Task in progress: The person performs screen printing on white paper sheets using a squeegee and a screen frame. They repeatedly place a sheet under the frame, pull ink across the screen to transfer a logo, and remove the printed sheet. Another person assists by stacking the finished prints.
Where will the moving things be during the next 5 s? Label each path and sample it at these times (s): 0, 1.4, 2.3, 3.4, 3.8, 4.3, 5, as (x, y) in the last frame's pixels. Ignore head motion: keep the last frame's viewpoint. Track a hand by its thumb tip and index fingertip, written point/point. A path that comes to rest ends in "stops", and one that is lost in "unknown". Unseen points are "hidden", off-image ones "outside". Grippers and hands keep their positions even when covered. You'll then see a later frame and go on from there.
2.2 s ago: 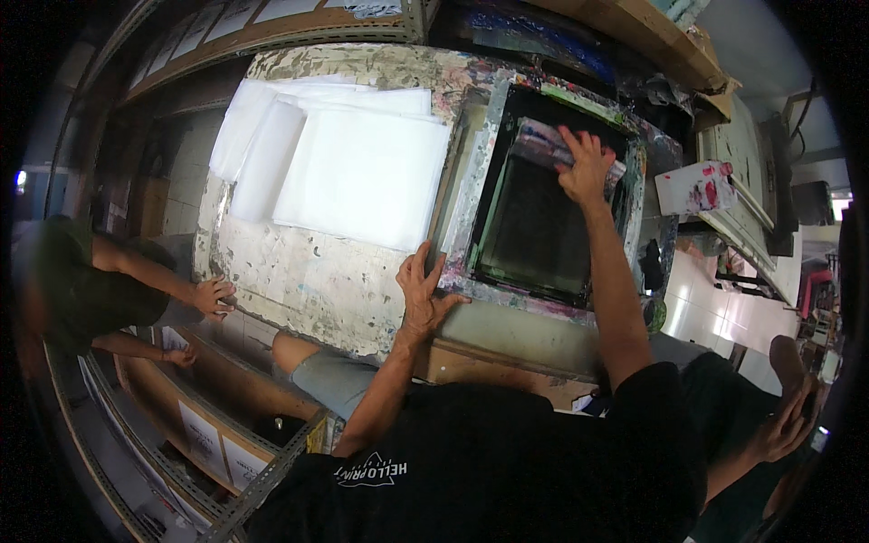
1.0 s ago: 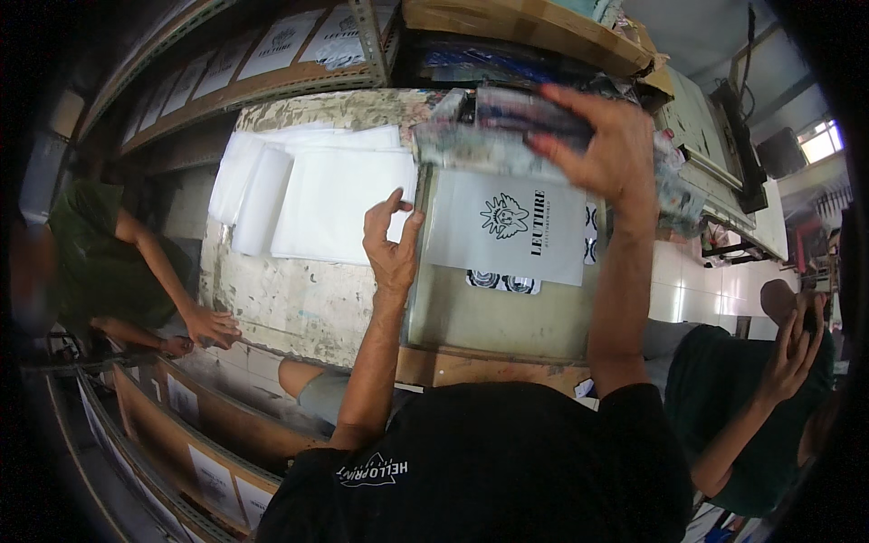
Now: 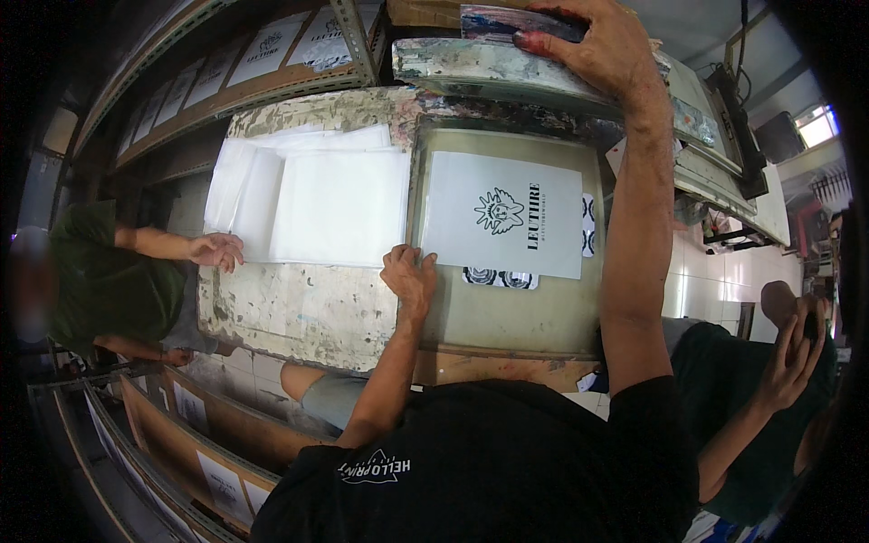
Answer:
paint-stained screen printing frame: (539, 84) (544, 87) (541, 87) (535, 80) (538, 78) (547, 82) (529, 111)
ink-stained squeegee: (532, 26) (535, 30) (533, 25) (533, 21) hidden hidden (527, 64)
white sheet: (504, 214) (506, 215) (329, 223) (194, 357) (194, 357) (194, 357) hidden
white sheet: (339, 206) (339, 206) hidden (378, 210) (482, 208) (502, 216) (504, 215)
left hand: (431, 258)/(418, 254) (434, 243)/(424, 244) (262, 267)/(263, 267) (437, 233)/(431, 226) (521, 244)/(528, 221) (545, 262)/(552, 237) (528, 236)/(488, 180)
right hand: (520, 42)/(544, 16) (517, 48)/(538, 12) (527, 42)/(544, 11) (540, 39)/(546, 2) (518, 30)/(541, 8) (516, 27)/(538, 9) (523, 87)/(536, 53)

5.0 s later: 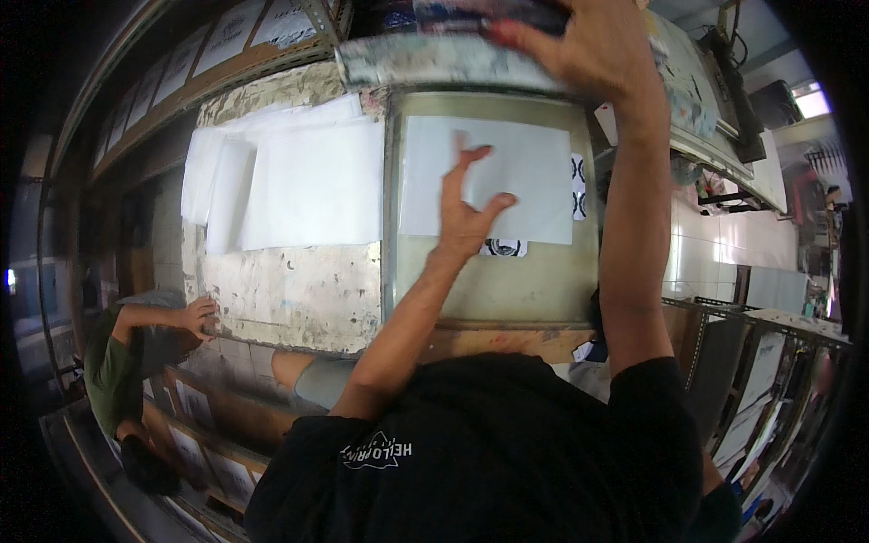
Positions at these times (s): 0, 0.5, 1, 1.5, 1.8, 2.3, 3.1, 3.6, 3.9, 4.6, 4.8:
paint-stained screen printing frame: (505, 65) (494, 158) (489, 162) (492, 163) (497, 146) (515, 40) (497, 37) (495, 34) (498, 34) (499, 25) (506, 28)
ink-stained squeegee: (500, 14) (496, 226) (499, 108) (501, 118) (517, 213) outside outside outside outside outside outside
white sheet: (486, 181) hidden hidden hidden hidden (490, 178) (309, 222) (161, 408) stops
white sheet: (316, 186) (316, 186) (316, 186) (316, 186) (316, 186) (316, 186) (316, 186) (316, 186) (318, 180) (398, 192) (448, 178)
left hand: (514, 202)/(467, 144) (440, 273)/(405, 234) (439, 277)/(409, 239) (440, 275)/(404, 239) (437, 253)/(389, 221) (422, 220)/(401, 211) (249, 272)/(239, 276) (370, 213)/(356, 201) (378, 218)/(363, 207) (453, 218)/(446, 200) (489, 215)/(492, 188)
right hand: (496, 38)/(511, 1) (488, 232)/(477, 200) (498, 125)/(486, 87) (501, 124)/(483, 107) (506, 228)/(493, 190) (516, 14)/outside (535, 0)/outside outside (534, 2)/outside outside outside

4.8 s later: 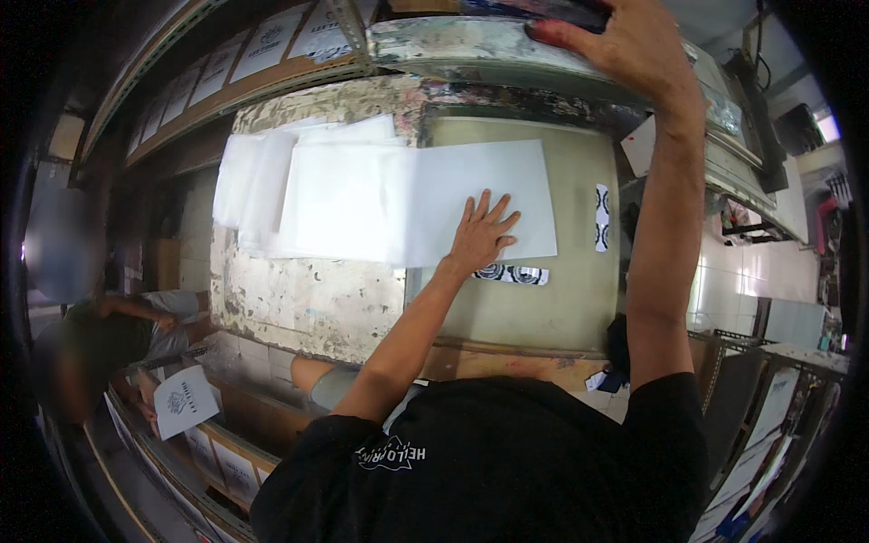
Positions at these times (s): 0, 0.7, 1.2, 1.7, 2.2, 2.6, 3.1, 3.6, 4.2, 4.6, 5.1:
paint-stained screen printing frame: (532, 65) (545, 68) (527, 109) (524, 186) (520, 191) (519, 190) (530, 181) (545, 84) (547, 71) (533, 68) (527, 67)
ink-stained squeegee: (539, 10) (537, 40) (535, 63) (527, 252) (532, 159) (533, 114) (545, 251) (546, 32) (551, 13) stops
white sheet: (475, 204) (514, 207) (511, 209) hidden hidden hidden hidden (515, 209) (526, 209) (409, 210) (167, 369)
left hand: (513, 242)/(518, 215) (558, 257)/(565, 231) (529, 236)/(487, 173) (460, 294)/(429, 253) (456, 299)/(431, 264) (457, 298)/(430, 263) (446, 272)/(415, 244) (444, 243)/(428, 236) (446, 231)/(439, 234) (328, 242)/(329, 245) (369, 238)/(357, 228)
right hand: (539, 32)/outside (535, 33)/(557, 1) (546, 94)/(551, 43) (519, 254)/(508, 224) (532, 176)/(521, 138) (534, 119)/(518, 98) (532, 260)/(523, 225) (551, 50)/(564, 11) (550, 26)/outside (556, 28)/outside (569, 26)/outside

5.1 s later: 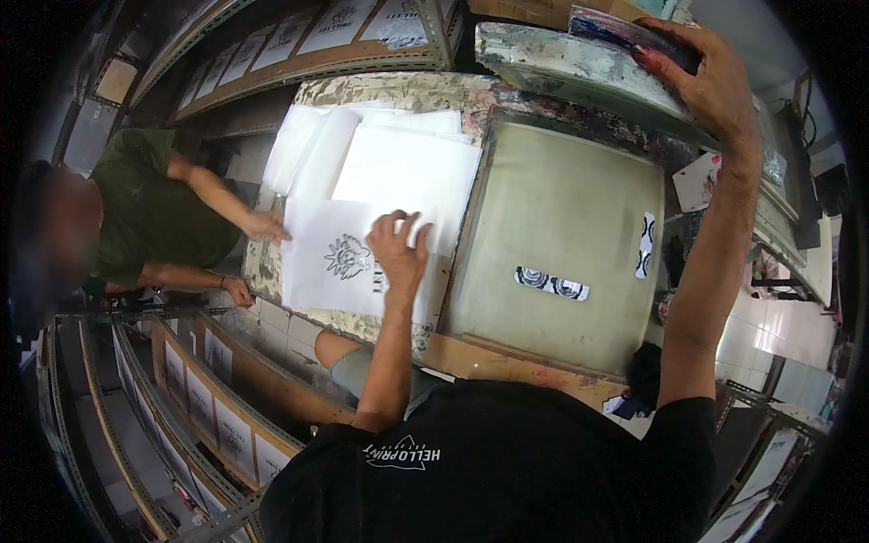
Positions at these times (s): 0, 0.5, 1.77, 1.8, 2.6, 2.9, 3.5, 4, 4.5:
paint-stained screen printing frame: (604, 88) (601, 82) (632, 96) (632, 96) (585, 187) (576, 205) (573, 205) (576, 202) (570, 205)
ink-stained squeegee: (634, 39) (633, 39) (629, 40) (629, 40) (596, 244) (594, 156) (583, 201) (567, 269) (586, 163)
white sheet: (405, 174) (403, 179) (567, 220) (567, 221) hidden hidden hidden hidden hidden
left hand: (421, 226)/(411, 214) (436, 205)/(431, 204) (591, 271)/(602, 246) (591, 271)/(601, 247) (515, 272)/(468, 214) (507, 301)/(475, 254) (508, 302)/(476, 254) (507, 296)/(480, 252) (503, 302)/(479, 259)
right hand: (647, 57)/(645, 23) (647, 59)/(647, 22) (632, 51)/(644, 34) (632, 51)/(643, 33) (597, 251)/(600, 220) (588, 161)/(586, 144) (576, 207)/(573, 190) (564, 275)/(557, 243) (584, 182)/(579, 142)

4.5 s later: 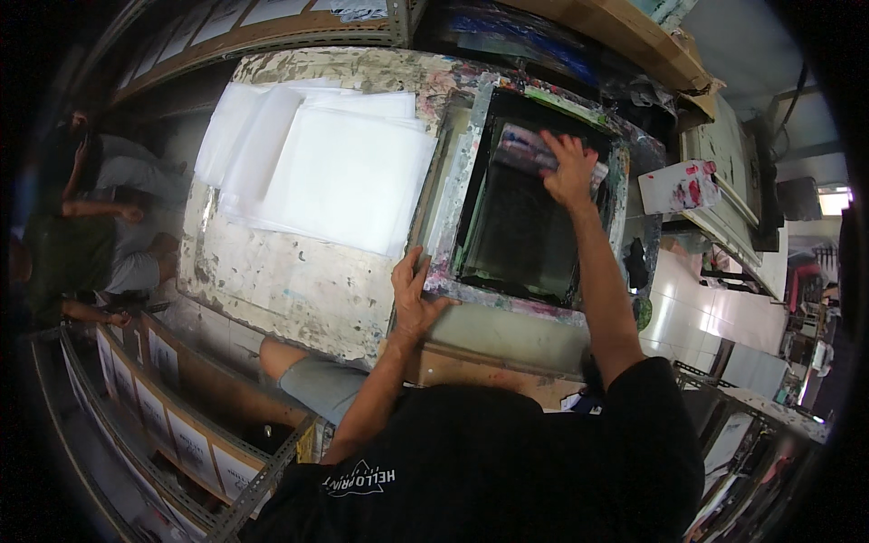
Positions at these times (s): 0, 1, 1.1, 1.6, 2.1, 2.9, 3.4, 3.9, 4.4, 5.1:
paint-stained screen printing frame: (530, 201) (599, 194) (622, 184) (622, 130) (580, 103) (584, 101) (613, 117) (628, 126) (618, 131) (535, 200)
ink-stained squeegee: (549, 156) (597, 220) (615, 165) (632, 81) (635, 84) (637, 79) (632, 79) (639, 77) (633, 83) (524, 270)
white sheet: hidden (541, 279) (541, 279) (535, 220) (306, 217) (271, 279) stops
white sheet: (349, 178) (349, 178) (349, 178) (349, 178) (349, 175) (348, 171) (479, 213) (520, 215) (523, 217) hidden
left hand: (455, 302)/(431, 258) (466, 232)/(421, 184) (451, 212)/(417, 179) (427, 220)/(419, 218) (233, 255)/(232, 258) (379, 199)/(372, 199) (504, 252)/(510, 221) (549, 262)/(558, 233) (550, 265)/(556, 232) (451, 296)/(426, 251)
right hand: (544, 175)/(543, 134) (563, 255)/(592, 194) (592, 204)/(622, 135) (627, 114)/(647, 61) (638, 114)/(655, 60) (637, 111)/(653, 58) (635, 113)/(650, 60) (645, 110)/(660, 63) (631, 121)/(648, 71) (518, 277)/(512, 242)

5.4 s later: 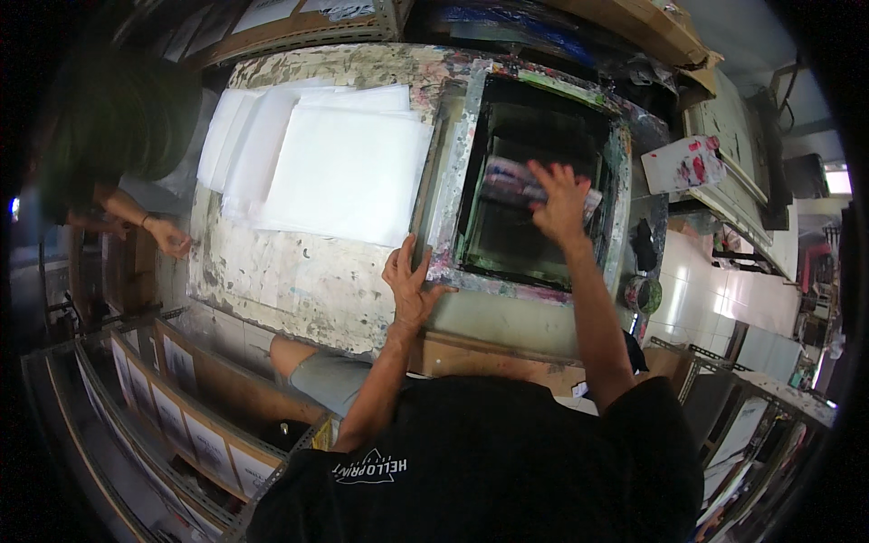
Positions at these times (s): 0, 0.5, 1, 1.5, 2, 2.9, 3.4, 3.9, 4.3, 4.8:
paint-stained screen printing frame: (535, 185) (537, 187) (563, 183) (617, 101) (594, 80) (574, 77) (599, 82) (622, 100) (616, 99) (615, 106)
ink-stained squeegee: (539, 187) (554, 129) (568, 256) (623, 50) (627, 44) (620, 48) (620, 46) (628, 47) (625, 49) (623, 57)
white sheet: hidden hidden hidden (522, 200) (401, 180) (289, 257) (289, 257) (289, 257) (289, 257) hidden
white sheet: (348, 174) (348, 174) (348, 174) (348, 174) (347, 171) (347, 166) (456, 192) (523, 198) stops
left hand: (455, 289)/(430, 251) (455, 287)/(431, 248) (458, 257)/(418, 217) (451, 230)/(435, 219) (301, 222)/(304, 223) (385, 209)/(377, 207) (493, 233)/(494, 209) (546, 248)/(559, 228) (547, 259)/(560, 236) (551, 266)/(564, 242)
right hand: (536, 205)/(532, 164) (551, 135)/(540, 109) (546, 273)/(550, 229) (618, 84)/(636, 33) (627, 77)/(642, 27) (626, 80)/(639, 26) (631, 77)/(642, 24) (637, 78)/(650, 33) (631, 79)/(647, 31) (625, 90)/(642, 39)

